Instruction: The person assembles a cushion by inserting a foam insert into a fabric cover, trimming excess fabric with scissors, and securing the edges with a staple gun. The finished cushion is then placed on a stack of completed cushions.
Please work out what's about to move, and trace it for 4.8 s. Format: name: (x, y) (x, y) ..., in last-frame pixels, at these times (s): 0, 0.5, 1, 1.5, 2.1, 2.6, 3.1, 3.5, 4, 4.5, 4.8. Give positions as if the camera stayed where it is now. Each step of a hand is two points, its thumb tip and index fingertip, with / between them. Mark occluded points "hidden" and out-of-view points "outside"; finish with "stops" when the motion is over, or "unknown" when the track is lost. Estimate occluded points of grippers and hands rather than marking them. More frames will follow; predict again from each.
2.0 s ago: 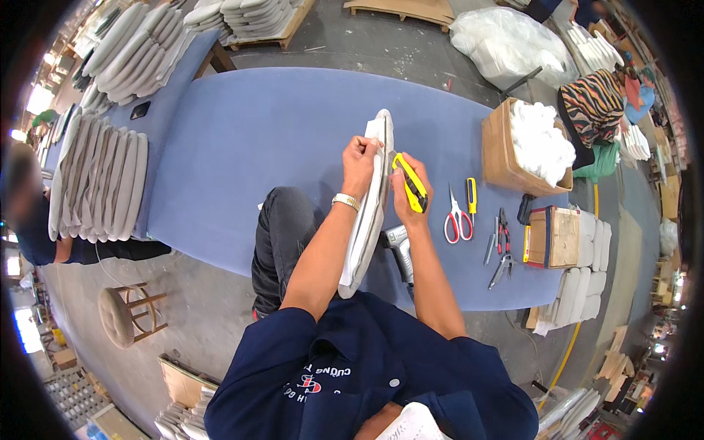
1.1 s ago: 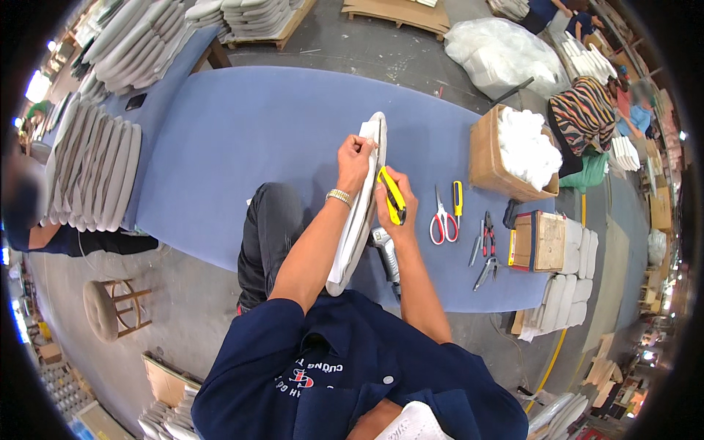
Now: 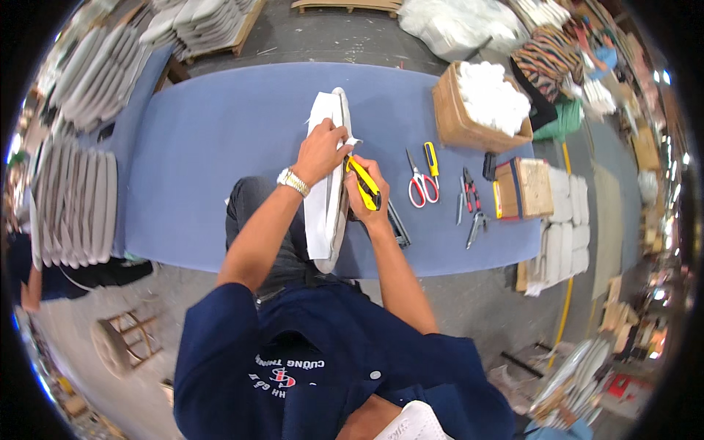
grey upholstered cushion with white flap: (328, 185) (332, 183) (334, 185) (336, 182) (324, 176) (329, 180) (331, 180) (337, 185) (333, 173) (335, 174) (343, 177)
yellow utility knife: (363, 183) (367, 182) (371, 195) (366, 228) (346, 230) (356, 227) (350, 240) (354, 258) (354, 258) (362, 254) (370, 259)
narrow white fabric strip: (350, 143) (375, 139) (351, 135) (356, 148) (342, 135) (348, 150) (347, 150) (352, 154) (356, 197) stops
left hand: (350, 147)/(342, 141) (363, 140)/(357, 135) (360, 130)/(352, 142) (367, 131)/(359, 144) (344, 174)/(333, 166) (342, 160)/(334, 165) (340, 158)/(333, 164) (352, 161)/(344, 166) (352, 211)/(335, 200) (350, 206)/(342, 201) (351, 204)/(344, 201)
right hand: (352, 174)/(356, 161) (353, 173)/(359, 159) (355, 186)/(360, 173) (355, 217)/(361, 201) (335, 219)/(343, 200) (344, 215)/(354, 198) (339, 227)/(347, 211) (340, 246)/(348, 228) (342, 246)/(348, 229) (348, 243)/(356, 226) (358, 247)/(365, 231)

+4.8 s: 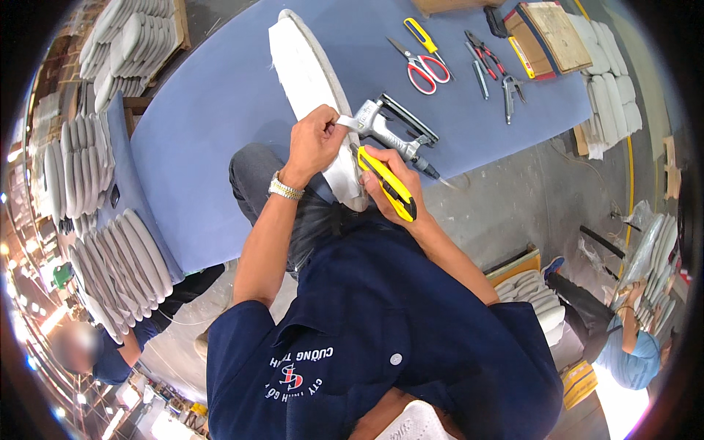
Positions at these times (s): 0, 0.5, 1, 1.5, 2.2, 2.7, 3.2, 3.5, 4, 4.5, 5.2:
grey upholstered cushion with white flap: (319, 104) (322, 108) (315, 108) (314, 111) (316, 103) (320, 102) (320, 100) (302, 110) (286, 130) (280, 135) (278, 141)
yellow utility knife: (386, 183) (383, 188) (372, 193) (373, 209) (391, 206) (392, 215) (397, 223) (402, 209) (462, 90) stops
narrow white fabric strip: (345, 123) (335, 133) (326, 130) (325, 130) (354, 118) (355, 118) (351, 109) (330, 113) (278, 125) (271, 139) (319, 161)
silver pneumatic staple gun: (394, 131) (394, 131) (394, 131) (394, 131) (394, 131) (394, 131) (394, 131) (394, 131) (394, 131) (387, 123) (399, 111)
left hand: (343, 127)/(333, 129) (335, 132)/(332, 144) (315, 131)/(320, 135) (307, 131)/(313, 139) (352, 115)/(349, 122) (353, 115)/(349, 123) (344, 108)/(346, 115) (316, 116)/(315, 120) (254, 132)/(263, 140) (243, 149)/(252, 156) (351, 174)/(344, 178)
right hand: (365, 175)/(369, 152) (364, 175)/(367, 152) (353, 183)/(357, 160) (355, 201)/(357, 177) (371, 195)/(374, 176) (374, 206)/(377, 184) (377, 217)/(377, 194) (380, 206)/(379, 179) (456, 94)/(465, 94) (378, 156)/(376, 145) (367, 142)/(363, 127)

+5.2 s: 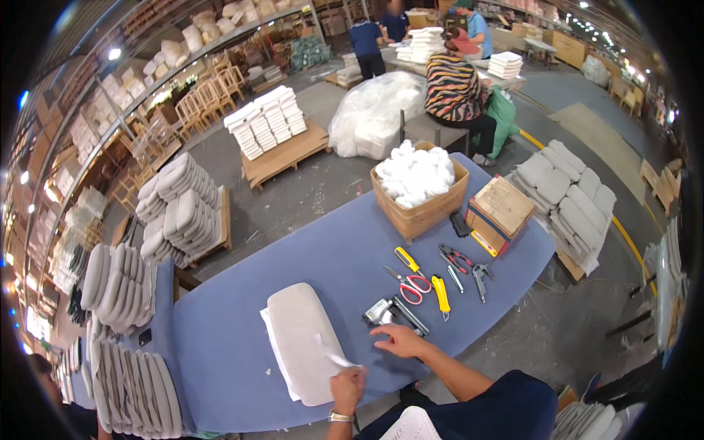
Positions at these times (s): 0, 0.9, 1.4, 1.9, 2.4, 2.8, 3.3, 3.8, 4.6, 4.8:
grey upholstered cushion with white flap: (304, 342) (304, 342) (304, 342) (304, 342) (304, 342) (304, 342) (304, 342) (304, 342) (308, 346) (323, 340)
narrow white fabric strip: (340, 361) outside outside outside outside outside hidden hidden hidden hidden
left hand: (365, 370)/(360, 374) outside outside outside outside outside outside outside (310, 383)/(303, 373) (315, 352)/(294, 343)
right hand: (376, 346)/(373, 335) outside outside outside outside outside outside outside (412, 404)/(413, 403) (367, 346)/(378, 346)

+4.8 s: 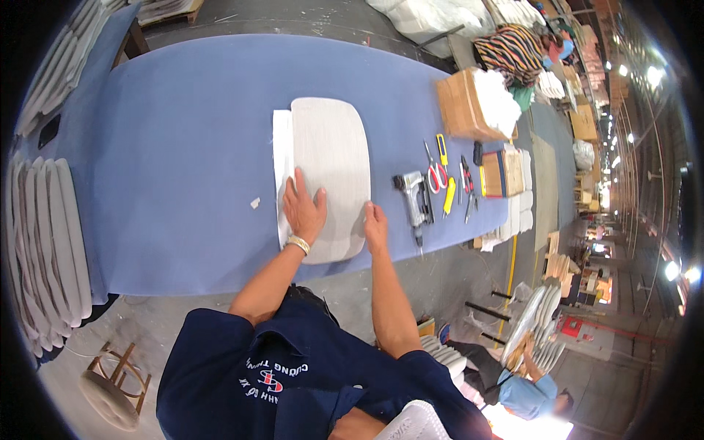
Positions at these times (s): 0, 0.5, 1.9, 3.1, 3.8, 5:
grey upholstered cushion with white flap: (327, 178) (325, 175) (352, 165) (318, 160) (314, 241) (325, 237)
left hand: (320, 191)/(295, 170) (306, 183)/(286, 169) (328, 239)/(235, 213) (297, 246)/(269, 225) (332, 253)/(307, 225) (384, 210)/(368, 188)
right hand: (366, 204)/(366, 206) (348, 194)/(351, 180) (379, 174)/(338, 141) (330, 69)/(323, 81) (367, 215)/(344, 192) (377, 166)/(358, 182)

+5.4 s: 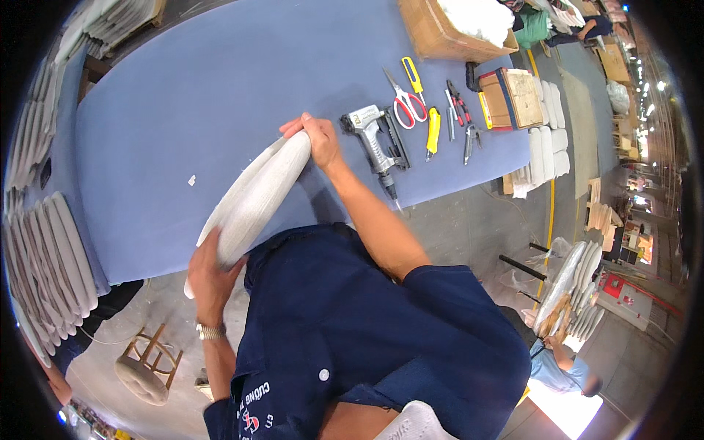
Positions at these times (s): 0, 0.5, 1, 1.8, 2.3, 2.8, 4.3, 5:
grey upholstered cushion with white flap: (251, 202) (257, 197) (264, 184) (265, 188) (303, 163) (281, 156) (221, 217) (227, 186)
left hand: (240, 262)/(215, 228) (217, 286)/(193, 268) (276, 219)/(248, 180) (246, 270)/(221, 242) (294, 244)/(248, 203) (298, 203)/(246, 158) (178, 275)/(177, 245) (219, 187)/(246, 163)
right hand: (303, 114)/(285, 137) (319, 91)/(294, 115) (312, 86)/(299, 88) (322, 86)/(303, 87) (358, 78)/(347, 74) (329, 104)/(312, 97) (315, 228)/(294, 167) (275, 269)/(272, 250)

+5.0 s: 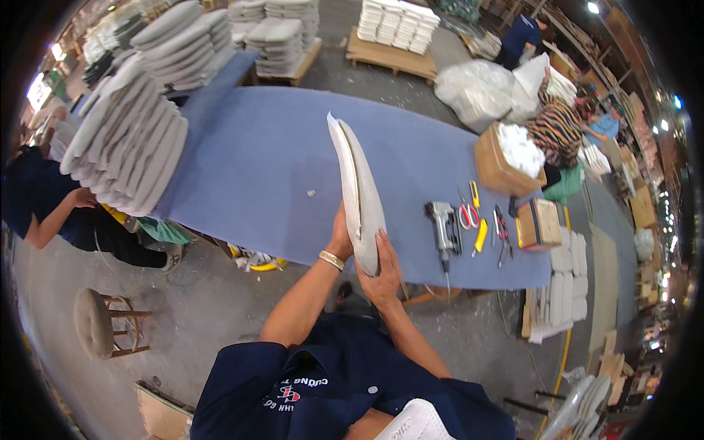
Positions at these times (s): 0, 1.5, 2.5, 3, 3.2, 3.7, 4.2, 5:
grey upholstered cushion with white flap: (359, 192) (398, 230) (400, 235) (402, 239) (400, 244) (402, 240) (392, 231) (392, 230)
left hand: (345, 196)/(365, 196) (409, 192)/(403, 182) (420, 195)/(418, 190) (426, 198)/(422, 191) (430, 204)/(426, 198) (425, 199)/(423, 194) (421, 189)/(421, 184) (421, 183)/(416, 181)
right hand: (358, 265)/(377, 235) (418, 176)/(411, 181) (424, 190)/(418, 187) (429, 192)/(421, 186) (430, 194)/(423, 190) (429, 191)/(423, 187) (423, 181)/(417, 178) (421, 187)/(416, 181)

